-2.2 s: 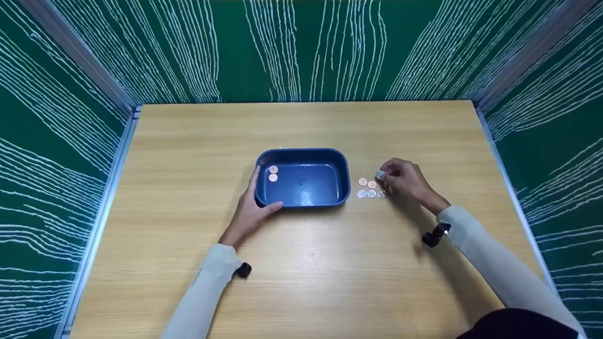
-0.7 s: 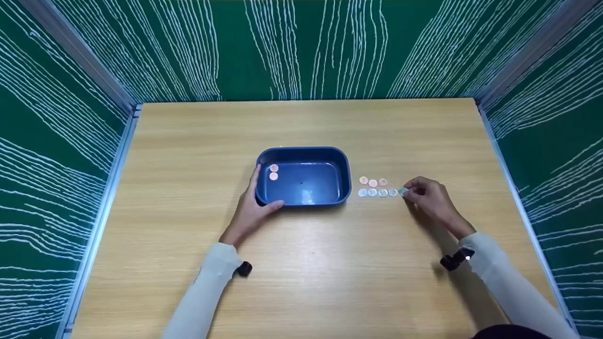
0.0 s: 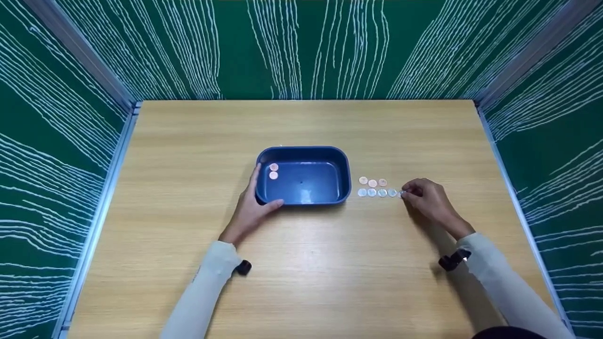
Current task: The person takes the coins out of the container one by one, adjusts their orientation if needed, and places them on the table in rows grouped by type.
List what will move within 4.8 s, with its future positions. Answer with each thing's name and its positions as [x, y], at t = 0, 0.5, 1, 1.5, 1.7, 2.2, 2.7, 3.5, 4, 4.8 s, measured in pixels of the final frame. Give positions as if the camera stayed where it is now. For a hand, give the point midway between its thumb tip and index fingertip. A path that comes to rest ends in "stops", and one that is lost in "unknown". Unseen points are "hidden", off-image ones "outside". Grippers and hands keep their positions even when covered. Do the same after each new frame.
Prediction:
right hand: [415, 190] [402, 178] [378, 169] [355, 163] [346, 162] [325, 166] [305, 170] [287, 176] stops

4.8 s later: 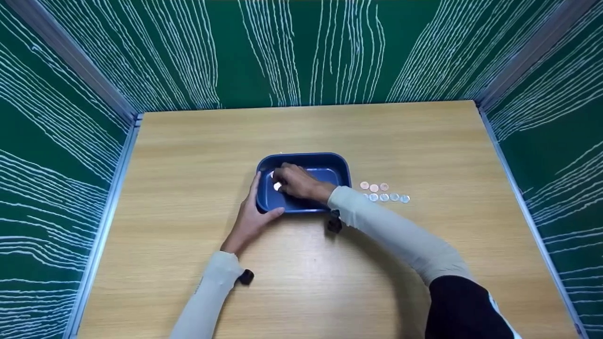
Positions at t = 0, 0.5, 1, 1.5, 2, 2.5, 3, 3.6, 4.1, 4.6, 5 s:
copper coin: [277, 186] hidden hidden hidden [352, 170] [375, 170] [389, 181] [394, 186] [394, 187] hidden hidden
right hand: [288, 185] [299, 186] [316, 181] [338, 177] [363, 168] [386, 169] [402, 180] [405, 184] [405, 185] [404, 175] [387, 168]

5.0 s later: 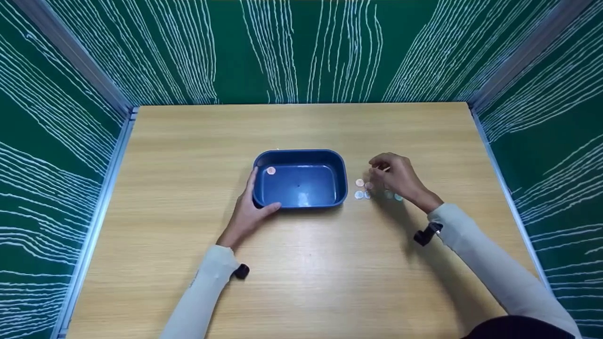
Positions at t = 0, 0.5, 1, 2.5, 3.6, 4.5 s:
right hand: [382, 165] [362, 162] [342, 162] [290, 169] [289, 177] [303, 175]

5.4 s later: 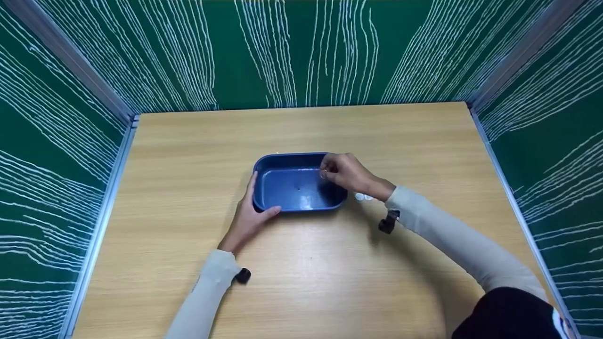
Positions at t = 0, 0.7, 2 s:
copper coin: hidden [347, 172] [397, 187]
right hand: [333, 171] [358, 170] [410, 185]

